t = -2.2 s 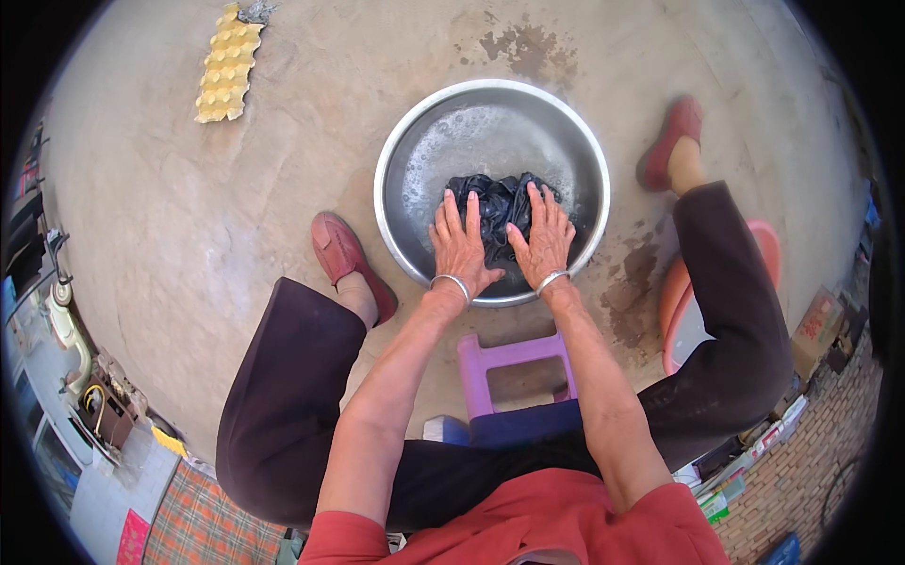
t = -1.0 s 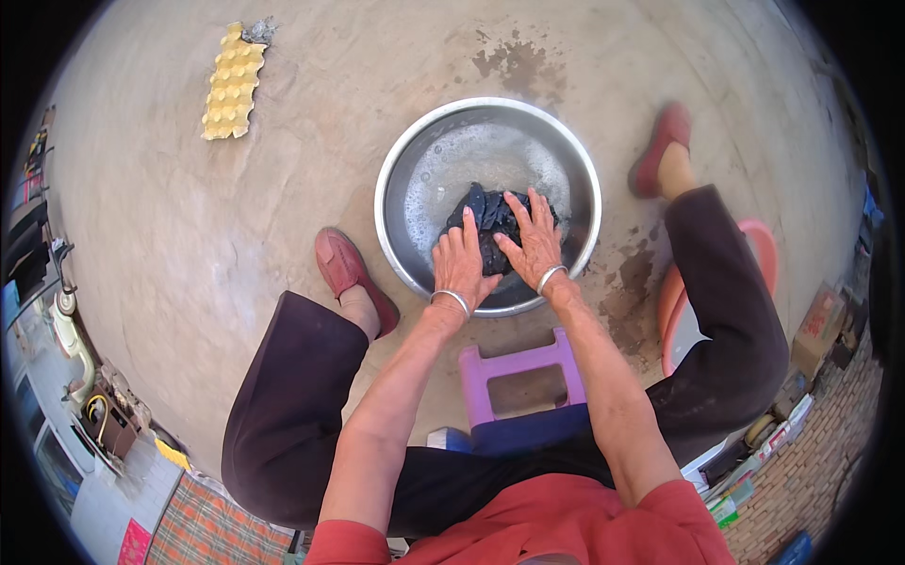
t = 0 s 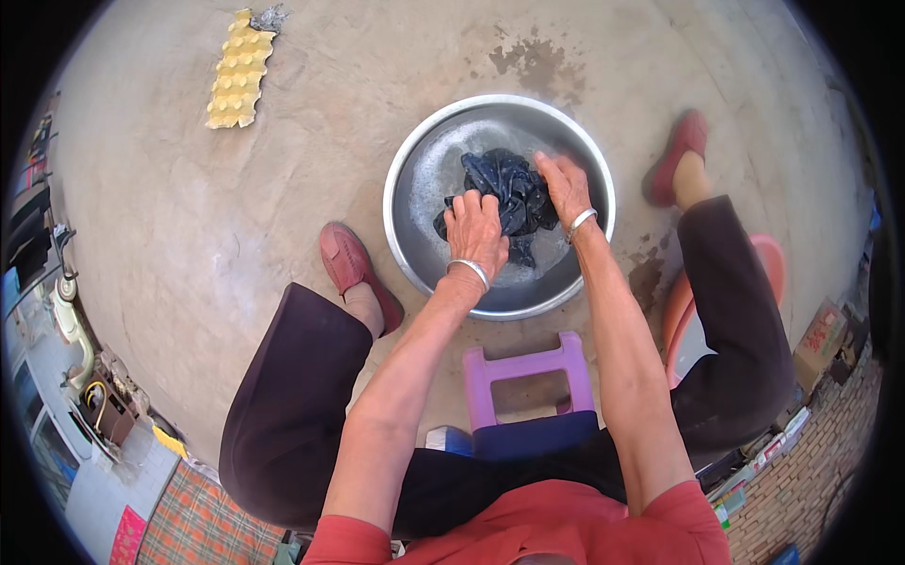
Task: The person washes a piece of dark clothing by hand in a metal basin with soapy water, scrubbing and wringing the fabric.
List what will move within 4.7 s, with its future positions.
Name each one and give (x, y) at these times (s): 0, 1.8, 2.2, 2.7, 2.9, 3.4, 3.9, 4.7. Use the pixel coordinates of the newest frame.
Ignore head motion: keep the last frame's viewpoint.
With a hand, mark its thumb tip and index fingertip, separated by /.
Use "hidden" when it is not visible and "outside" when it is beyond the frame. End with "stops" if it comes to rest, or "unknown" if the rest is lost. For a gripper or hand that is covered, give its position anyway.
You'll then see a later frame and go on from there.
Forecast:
dark wet garment: (505, 198) (509, 228) (503, 220) (507, 224) (495, 225) (499, 201) (510, 216) (506, 198)
left hand: (500, 238)/(492, 208) (497, 264)/(480, 213) (501, 217)/(470, 190) (497, 286)/(491, 214) (493, 265)/(471, 207) (499, 215)/(465, 186) (495, 271)/(489, 204) (506, 226)/(479, 181)
right hand: (530, 160)/(539, 163) (502, 226)/(512, 212) (497, 168)/(506, 179) (504, 248)/(526, 201) (493, 244)/(504, 205) (488, 160)/(498, 172) (507, 239)/(526, 201) (507, 157)/(515, 155)

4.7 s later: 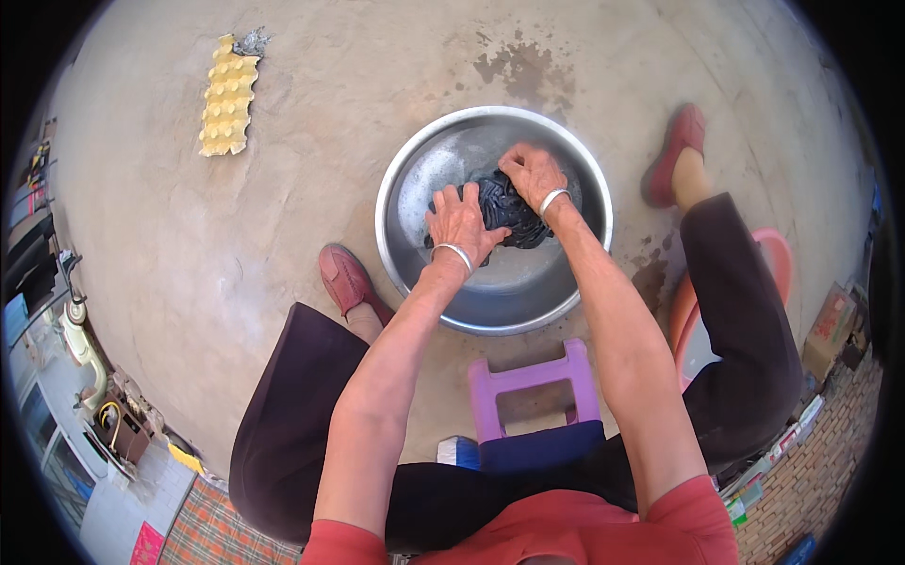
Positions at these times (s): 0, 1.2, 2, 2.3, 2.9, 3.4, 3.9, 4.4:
dark wet garment: (501, 210) (502, 229) (497, 253) (498, 262) (501, 283) (533, 296) (533, 299) (527, 288)
left hand: (502, 239)/(472, 195) (491, 234)/(458, 207) (522, 263)/(495, 234) (473, 253)/(479, 243) (470, 281)/(472, 287) (453, 277)/(447, 280) (444, 282)/(433, 287) (458, 276)/(468, 258)
right hand: (499, 168)/(508, 165) (506, 180)/(513, 156) (513, 256)/(517, 218) (520, 263)/(524, 227) (529, 284)/(535, 238) (615, 268)/(621, 246) (644, 259)/(639, 266) (628, 250)/(617, 240)

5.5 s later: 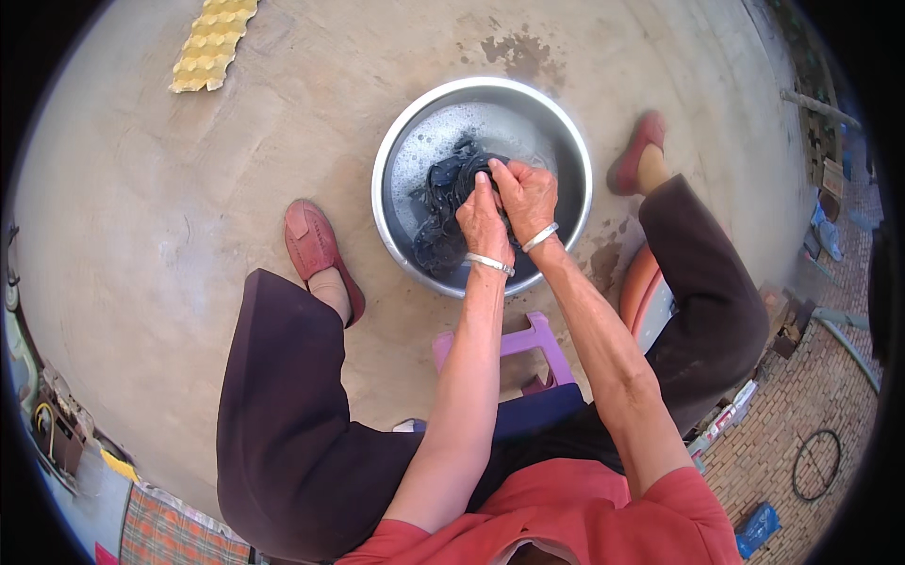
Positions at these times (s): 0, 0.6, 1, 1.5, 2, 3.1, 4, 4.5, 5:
dark wet garment: (455, 202) (470, 202) (472, 199) (491, 201) (486, 196) (497, 225) (505, 251) (506, 256) (518, 250)
left hand: (486, 176)/(503, 201) (487, 179)/(507, 207) (495, 183)/(513, 210) (476, 160)/(485, 175) (453, 190)/(449, 171) (423, 204)/(414, 197) (445, 283)/(465, 271) (473, 296)/(488, 282) (448, 243)/(443, 231)
right hand: (492, 170)/(505, 196) (505, 174)/(514, 196) (518, 162)/(523, 187) (520, 117)/(522, 137) (516, 232)/(520, 211) (561, 276)/(570, 253) (539, 277)/(536, 259) (529, 265)/(513, 221) (579, 240)/(583, 227)

